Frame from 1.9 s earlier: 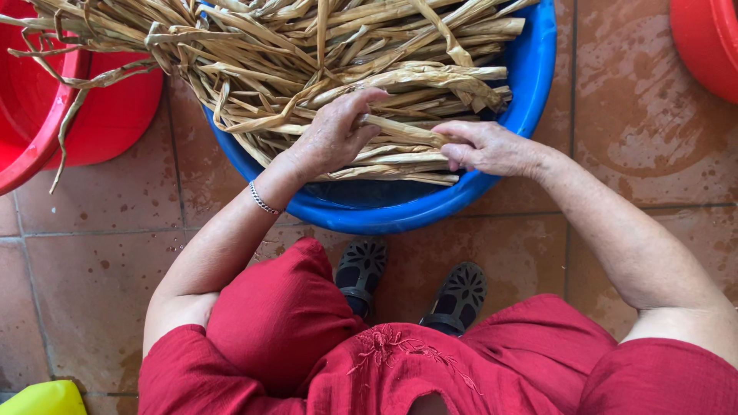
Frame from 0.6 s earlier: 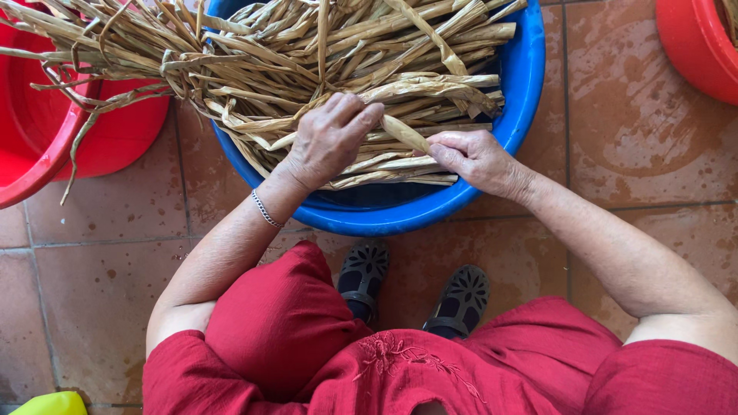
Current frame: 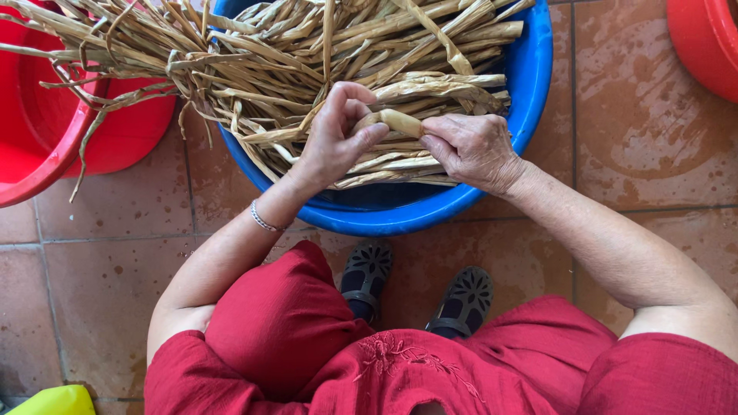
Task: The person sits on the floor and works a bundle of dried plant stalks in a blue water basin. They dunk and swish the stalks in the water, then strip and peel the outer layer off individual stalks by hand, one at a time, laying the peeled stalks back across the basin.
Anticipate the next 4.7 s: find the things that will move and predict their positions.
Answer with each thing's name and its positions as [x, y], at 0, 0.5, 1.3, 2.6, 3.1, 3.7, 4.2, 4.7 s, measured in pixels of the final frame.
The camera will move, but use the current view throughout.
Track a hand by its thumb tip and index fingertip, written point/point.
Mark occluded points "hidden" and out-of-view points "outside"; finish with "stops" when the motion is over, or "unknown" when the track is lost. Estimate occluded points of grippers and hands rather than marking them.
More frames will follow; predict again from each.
long thick tan stalk: [398, 120] [411, 142] [397, 129] [406, 63] [412, 86] stops
left hand: [382, 128]/[373, 112] [400, 163]/[396, 151] [391, 141]/[395, 115] [313, 109]/[297, 108] [337, 126]/[358, 92] [361, 130]/[372, 98] [391, 122]/[397, 92] [382, 132]/[382, 131]
right hand: [425, 136]/[426, 128] [423, 132]/[421, 130] [407, 125]/[406, 124] [546, 50]/[541, 53] [456, 128]/[451, 125] [435, 127]/[430, 123] [463, 127]/[449, 115] [457, 118]/[458, 116]

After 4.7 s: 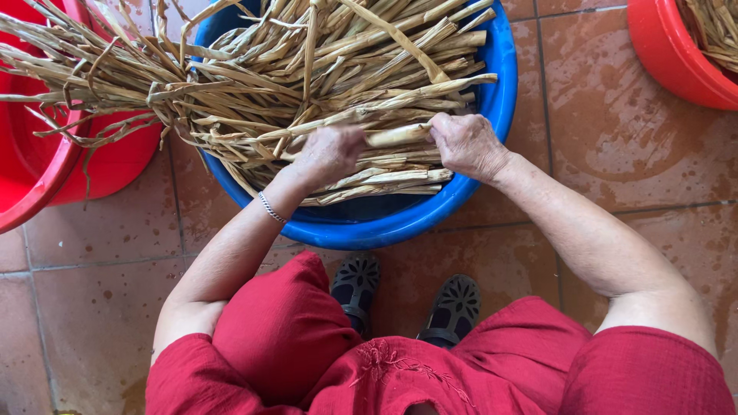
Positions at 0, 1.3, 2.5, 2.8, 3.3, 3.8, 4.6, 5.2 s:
bundle of dried plant stalks: [318, 92] [318, 92] [318, 92] [318, 92] [318, 92] [318, 92] [321, 103] [319, 107]
pale tan stalk: [394, 136] [379, 124] [378, 144] [379, 148] [377, 149] [364, 139] hidden hidden
left hand: [364, 147]/[364, 146] [359, 130]/[351, 114] [378, 159]/[374, 129] [374, 160]/[374, 135] [375, 160]/[371, 142] [362, 142]/[360, 135] [359, 176]/[362, 132] [357, 149]/[358, 114]
right hand: [435, 131]/[435, 129] [403, 137]/[408, 133] [384, 143]/[389, 143] [385, 143]/[391, 146] [382, 146]/[387, 147] [375, 151]/[381, 152] [415, 161]/[388, 115] [395, 153]/[405, 148]

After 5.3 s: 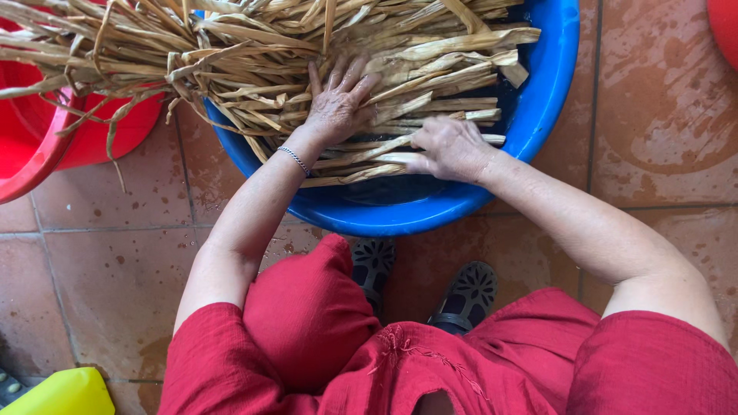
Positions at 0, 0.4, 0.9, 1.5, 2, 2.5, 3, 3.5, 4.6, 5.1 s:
thick cream stalk: hidden [426, 129] [424, 108] [415, 100] [424, 116] [408, 109] [419, 123] [409, 127] [426, 112] hidden
left hand: [377, 112]/[379, 75] [403, 130]/[408, 106] [392, 117]/[399, 90] [399, 117]/[392, 120] [400, 128]/[403, 116] [395, 117]/[389, 110] [399, 128]/[394, 131] [405, 143]/[411, 110] [372, 137]/[376, 118] [362, 114]/[367, 99]
right hand: [415, 159]/[428, 147] [450, 127]/[452, 124] [474, 119]/[468, 107] [446, 107]/[449, 105] [446, 114]/[441, 128] [429, 122]/[430, 115] [438, 117]/[436, 119] [420, 118]/[423, 121] [490, 96]/[490, 90] [419, 141]/[409, 143]

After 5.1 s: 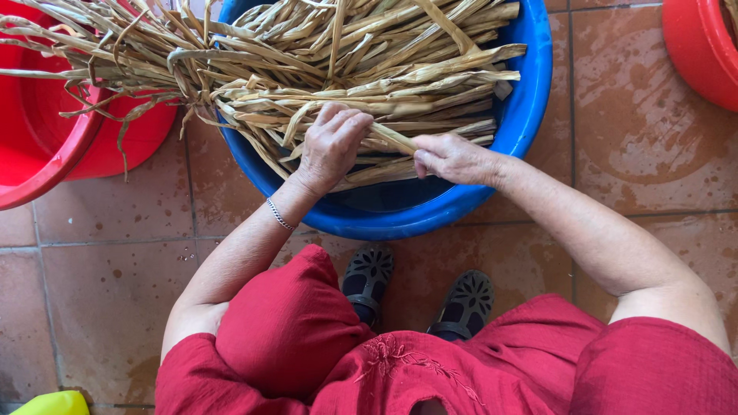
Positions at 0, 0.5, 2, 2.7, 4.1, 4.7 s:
long stalk with frayed end: [392, 137] [385, 131] [381, 150] [407, 132] [377, 123] [378, 139]
left hand: [361, 132]/[366, 118] [376, 147]/[371, 145] [373, 164]/[374, 142] [353, 159]/[357, 145] [354, 124]/[351, 116] [375, 149]/[374, 129]
right hand: [413, 157]/[404, 159] [404, 132]/[406, 131] [382, 147]/[386, 149] [463, 121]/[461, 119] [399, 131]/[397, 129] [389, 133]/[389, 135]

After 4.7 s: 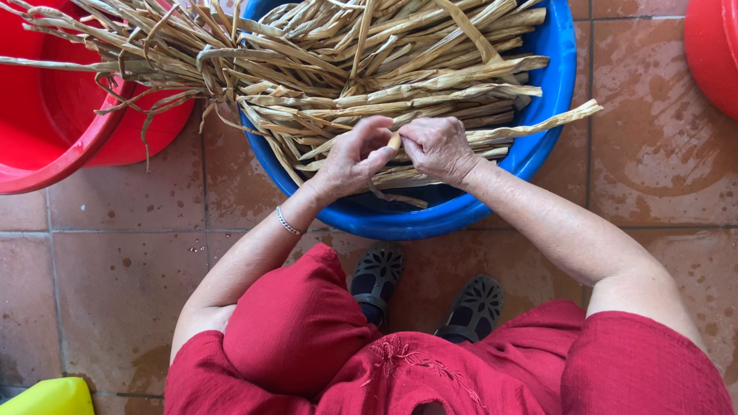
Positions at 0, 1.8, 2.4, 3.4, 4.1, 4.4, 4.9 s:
long stalk with frayed end: [394, 142] [389, 37] hidden hidden hidden hidden hidden
twisted handful of tan stalks: hidden hidden hidden [408, 79] [428, 57] stops
thin pale stalk: hidden hidden hidden [423, 145] [423, 145] [431, 103] [453, 85]
left hand: [392, 151]/[391, 131] [295, 77]/[305, 70] [376, 145]/[375, 75] [377, 102]/[379, 71] [382, 119]/[397, 81] [364, 137]/[375, 90] [405, 139]/[408, 125]
right hand: [406, 136]/[405, 138] [637, 56]/[651, 36] [462, 152]/[447, 90] [451, 88]/[449, 69] [434, 144]/[450, 128] [472, 126]/[470, 126] [486, 89]/[491, 83]

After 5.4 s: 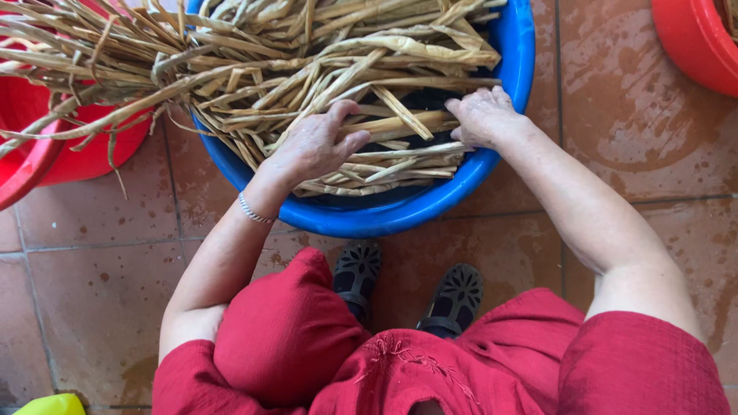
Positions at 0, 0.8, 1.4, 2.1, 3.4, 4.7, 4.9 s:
wide golden stalk: [401, 124] [388, 119] [382, 105] [396, 143] [366, 134] stops
left hand: [354, 136]/[351, 122] [352, 102]/[357, 85] [358, 112]/[352, 99] [384, 155]/[380, 156] [377, 129]/[371, 128] [346, 127]/[349, 117] [360, 144]/[360, 143]
right hand: [452, 134]/[446, 106] [426, 140]/[423, 149] [414, 127]/[408, 106] [417, 127]/[420, 127] [385, 134]/[385, 133] [401, 137]/[400, 138] [405, 125]/[405, 126]

